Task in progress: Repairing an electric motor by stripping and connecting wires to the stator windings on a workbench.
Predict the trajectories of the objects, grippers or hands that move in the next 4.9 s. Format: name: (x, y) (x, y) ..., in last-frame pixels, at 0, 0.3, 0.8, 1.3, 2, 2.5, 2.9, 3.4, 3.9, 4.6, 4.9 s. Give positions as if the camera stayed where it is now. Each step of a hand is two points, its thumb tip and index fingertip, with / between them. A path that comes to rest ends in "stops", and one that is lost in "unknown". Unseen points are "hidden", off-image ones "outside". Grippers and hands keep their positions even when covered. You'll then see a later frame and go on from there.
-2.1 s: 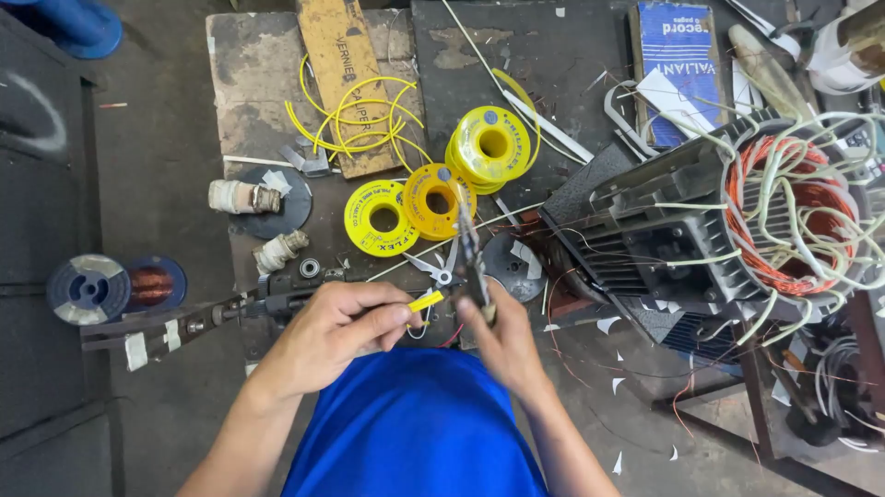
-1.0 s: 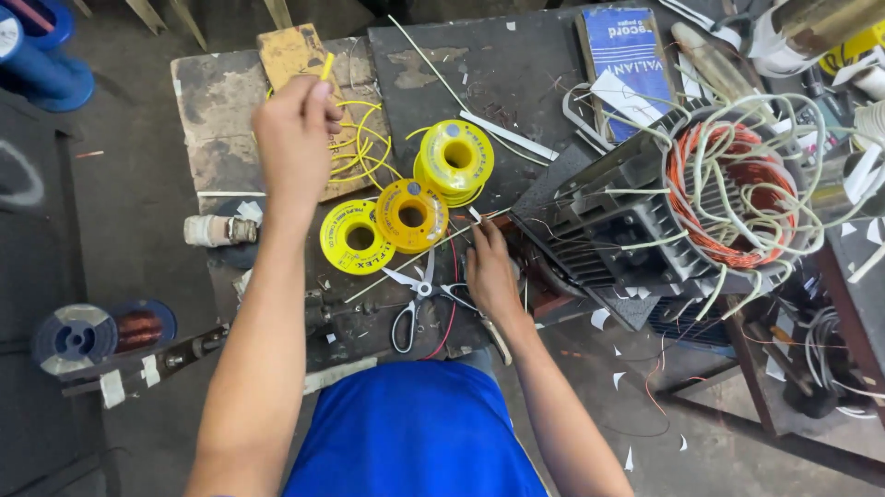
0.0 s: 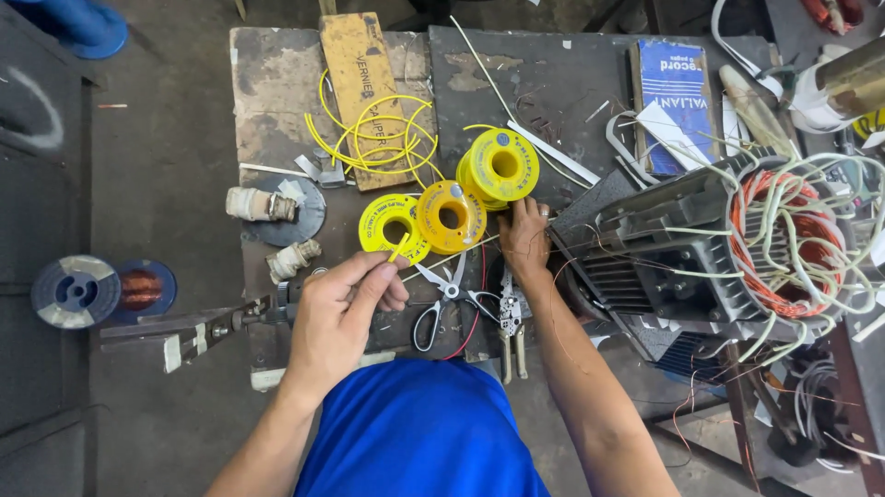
yellow wire piece: (398, 248) (424, 270) (459, 304) (462, 273) (483, 246) (248, 241) (478, 328) (448, 297) (471, 264) (522, 308) (523, 316)
yellow wire piece: hidden hidden (543, 190) (501, 111) (497, 265) (278, 101) (425, 153) (432, 199) (488, 298) (457, 247) (447, 252)
left hand: (388, 265)/(409, 266) (414, 287)/(434, 292) (449, 318)/(459, 324) (457, 286)/(470, 289) (479, 205)/(489, 226) (107, 211)/(122, 241) (383, 236)/(407, 209) (422, 225)/(438, 241) (469, 274)/(483, 275) (519, 318)/(522, 324) (512, 319)/(528, 320)
right hand: (500, 218)/(511, 204) (494, 209)/(513, 200) (510, 219)/(508, 214) (515, 134)/(528, 106) (531, 239)/(514, 224) (663, 426)/(645, 381) (596, 406)/(579, 382) (575, 334)/(561, 316) (585, 299)/(553, 285) (526, 307)/(516, 289) (531, 314)/(519, 303)

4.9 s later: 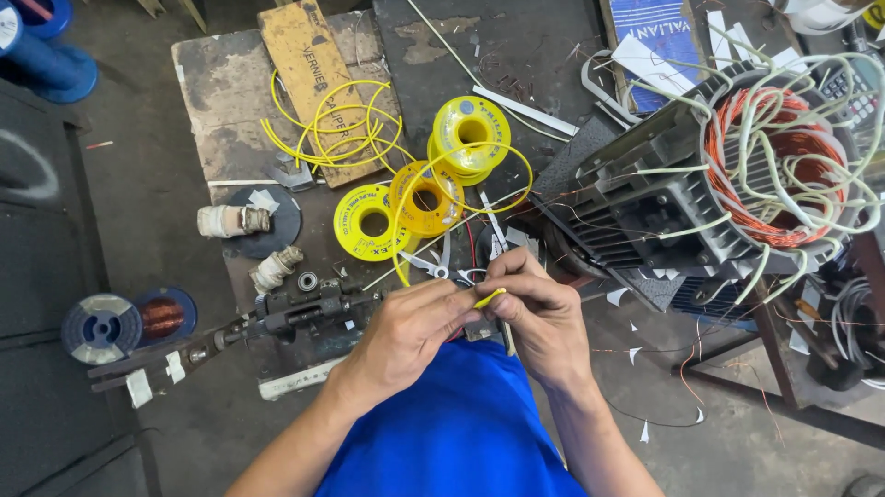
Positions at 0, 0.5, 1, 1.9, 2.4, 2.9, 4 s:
wire stripper pliers: (505, 331) (505, 331) (505, 331) (505, 331) (505, 331) (505, 331) (498, 287)
yellow wire piece: (485, 300) (485, 318) (483, 319) (404, 273) (407, 274) (402, 286) (390, 240)
yellow wire piece: (396, 246) (387, 259) (383, 260) (387, 228) (396, 255) (401, 279) (401, 233)
left hand: (472, 305)/(490, 303) (466, 316)/(486, 324) (457, 316)/(486, 319) (376, 225)/(404, 221) (365, 192)/(391, 185) (387, 212)/(412, 209) (388, 241)/(404, 249)
right hand: (495, 295)/(483, 285) (485, 324)/(476, 309) (483, 325)/(475, 310) (441, 310)/(438, 307) (464, 339)/(463, 327) (460, 334)/(457, 336) (497, 319)/(520, 274)

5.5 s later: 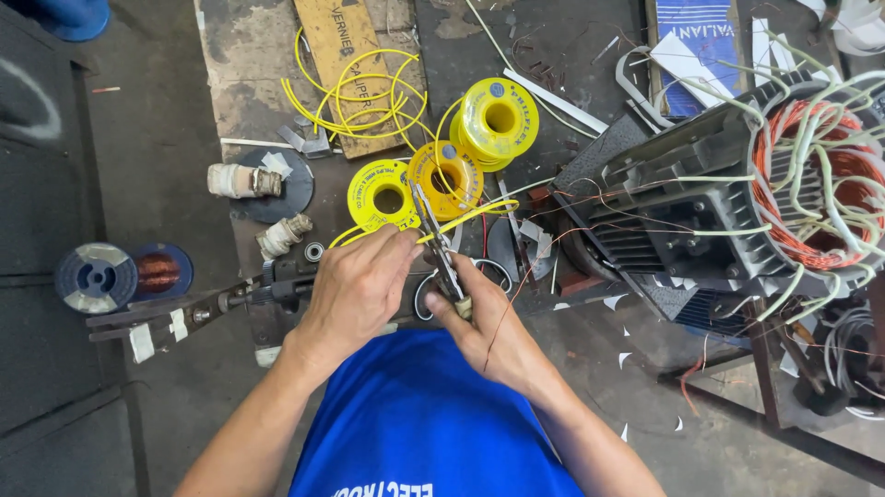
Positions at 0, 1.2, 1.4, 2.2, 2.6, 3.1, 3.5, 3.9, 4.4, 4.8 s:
wire stripper pliers: (442, 255) (497, 246) (498, 259) stops
yellow wire piece: (422, 237) (437, 100) (418, 197) (429, 212) (434, 202) (436, 274) (424, 247) (455, 254) (452, 256) (457, 244)
yellow wire piece: (348, 236) (344, 54) stops
yellow wire piece: hidden hidden hidden (508, 134) (667, 135) (431, 226) (412, 203) (458, 226) (462, 214) (465, 209)
left hand: (412, 246)/(420, 249) (439, 110)/(434, 108) (414, 206)/(421, 203) (429, 218)/(438, 220) (436, 207)/(457, 221) (422, 216)/(447, 216) (395, 146)/(419, 143) (452, 210)/(469, 196) (456, 212)/(488, 203) (448, 216)/(472, 231)
right hand: (425, 296)/(427, 253) (506, 259)/(511, 238) (513, 201)/(505, 181) (526, 142)/(504, 130) (683, 134)/(720, 91) (451, 308)/(449, 277) (450, 330)/(431, 329) (478, 306)/(453, 277) (469, 345)/(457, 321) (465, 360)/(458, 338)

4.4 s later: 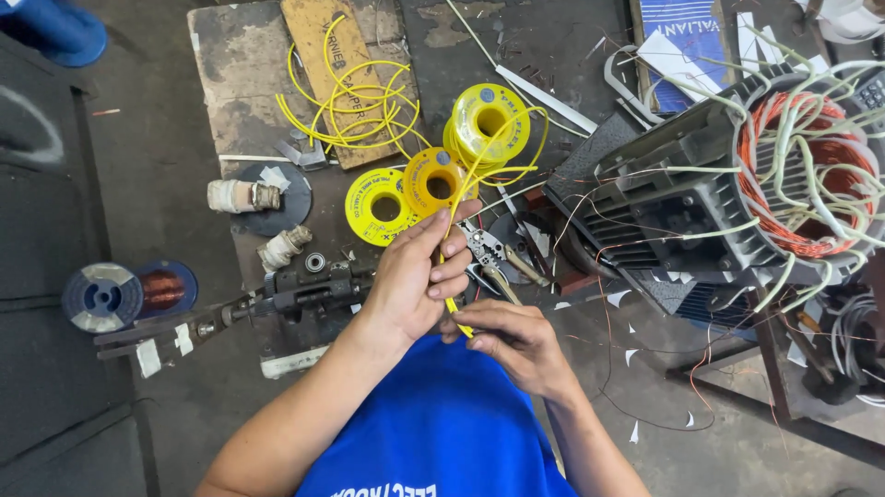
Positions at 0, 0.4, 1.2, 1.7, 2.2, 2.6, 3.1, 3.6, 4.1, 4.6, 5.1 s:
yellow wire piece: (445, 255) (449, 244) (413, 217) (414, 218) (413, 216) (405, 203) (403, 203) (403, 198) (416, 207) (442, 256) (436, 270)
yellow wire piece: (454, 214) (455, 209) (415, 196) (412, 197) (411, 194) (402, 184) (401, 181) (400, 176) (413, 179) (439, 248) (432, 261)
left hand: (447, 212)/(478, 203) (440, 217)/(464, 231) (405, 215)/(432, 222) (406, 211)/(430, 211) (407, 214)/(429, 213) (405, 209)/(425, 202) (405, 208)/(423, 207) (403, 205)/(422, 198) (408, 191)/(435, 182) (414, 171)/(439, 165) (412, 171)/(433, 181)
right hand: (465, 342)/(453, 319) (462, 357)/(454, 336) (460, 319)/(457, 303) (453, 329)/(449, 309) (455, 325)/(440, 312) (453, 319)/(448, 289) (446, 318)/(449, 312) (450, 322)/(443, 306) (467, 322)/(452, 323) (487, 335)/(474, 342) (481, 334)/(474, 340)

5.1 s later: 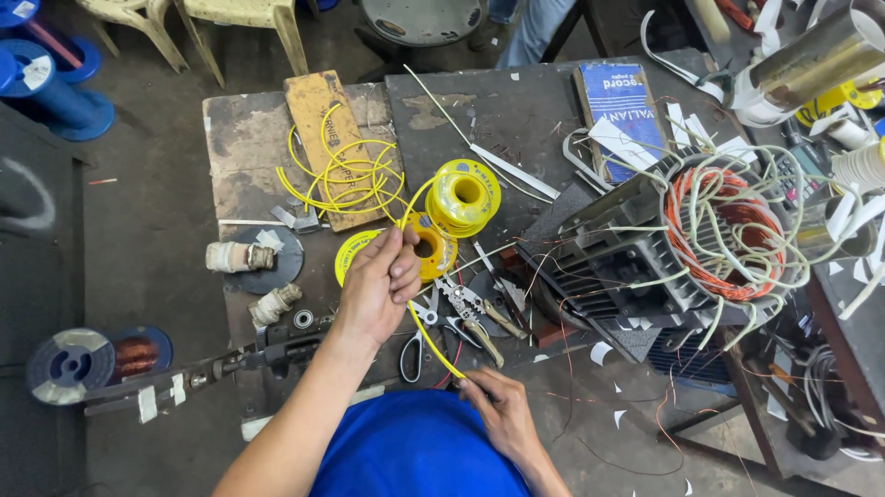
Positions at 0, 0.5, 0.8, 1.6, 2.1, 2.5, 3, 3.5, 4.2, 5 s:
wire stripper pliers: (473, 312) (464, 308) (476, 306) (462, 348) (442, 318) (439, 311) (440, 312) (442, 312) (448, 309) (485, 347)
yellow wire piece: (419, 320) (407, 345) (385, 327) (435, 289) (426, 296) (426, 297) (329, 304) (334, 300) (428, 299) (365, 146)
yellow wire piece: (415, 312) (420, 283) (396, 262) (443, 281) (332, 308) (335, 306) (325, 296) (331, 295) (360, 298) (386, 171)
left hand: (398, 232)/(416, 241) (409, 289)/(426, 304) (388, 268)/(404, 284) (430, 300)/(428, 308) (425, 306)/(415, 319) (425, 307)/(417, 319) (423, 306)/(417, 314) (417, 304)/(437, 300) (427, 299)/(438, 313) (378, 157)/(381, 155)
right hand: (462, 383)/(456, 389) (467, 354)/(482, 307) (484, 337)/(493, 295) (449, 374)/(444, 366) (442, 354)/(445, 309) (440, 350)/(447, 302) (438, 352)/(446, 301) (433, 341)/(435, 316) (437, 343)/(437, 320) (478, 374)/(482, 341)

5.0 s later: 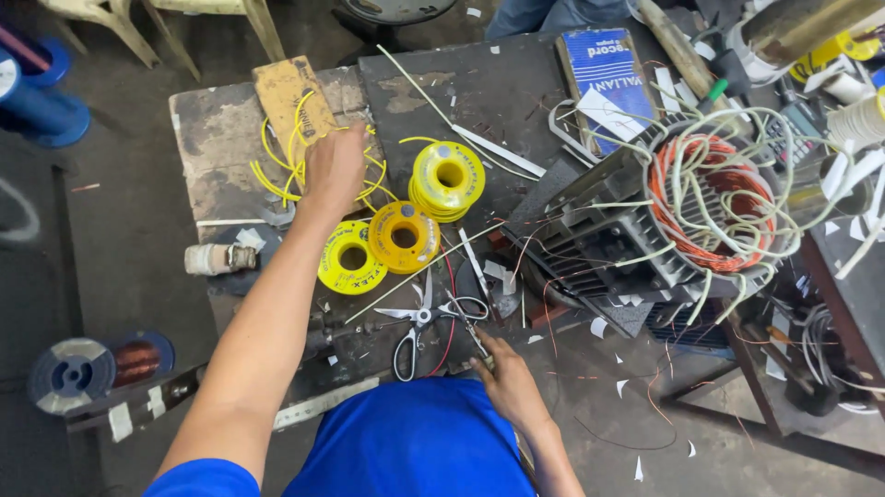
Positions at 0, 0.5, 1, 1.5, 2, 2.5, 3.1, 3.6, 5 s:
wire stripper pliers: (473, 334) (481, 350) (467, 313) (421, 317) (421, 317) (421, 317) hidden hidden hidden
yellow wire piece: (339, 134) (372, 138) (411, 137) (265, 119) (411, 299) (372, 303) (427, 277) (441, 291) (453, 298)
yellow wire piece: (362, 159) (335, 166) stops
left hand: (353, 144)/(357, 142) (423, 145)/(411, 145) (462, 100)/(469, 86) outside/(337, 2) (458, 204)/(456, 183) (369, 245)/(405, 242) (435, 285)/(465, 280) (434, 284)/(444, 276) (454, 288)/(459, 271)
right hand: (471, 359)/(474, 325) (471, 367)/(468, 333) (463, 338)/(467, 301) (421, 352)/(413, 314) (554, 230)/(535, 237) (606, 329)/(590, 326) (441, 322)/(432, 303) (448, 317)/(437, 321) (459, 320)/(449, 326)

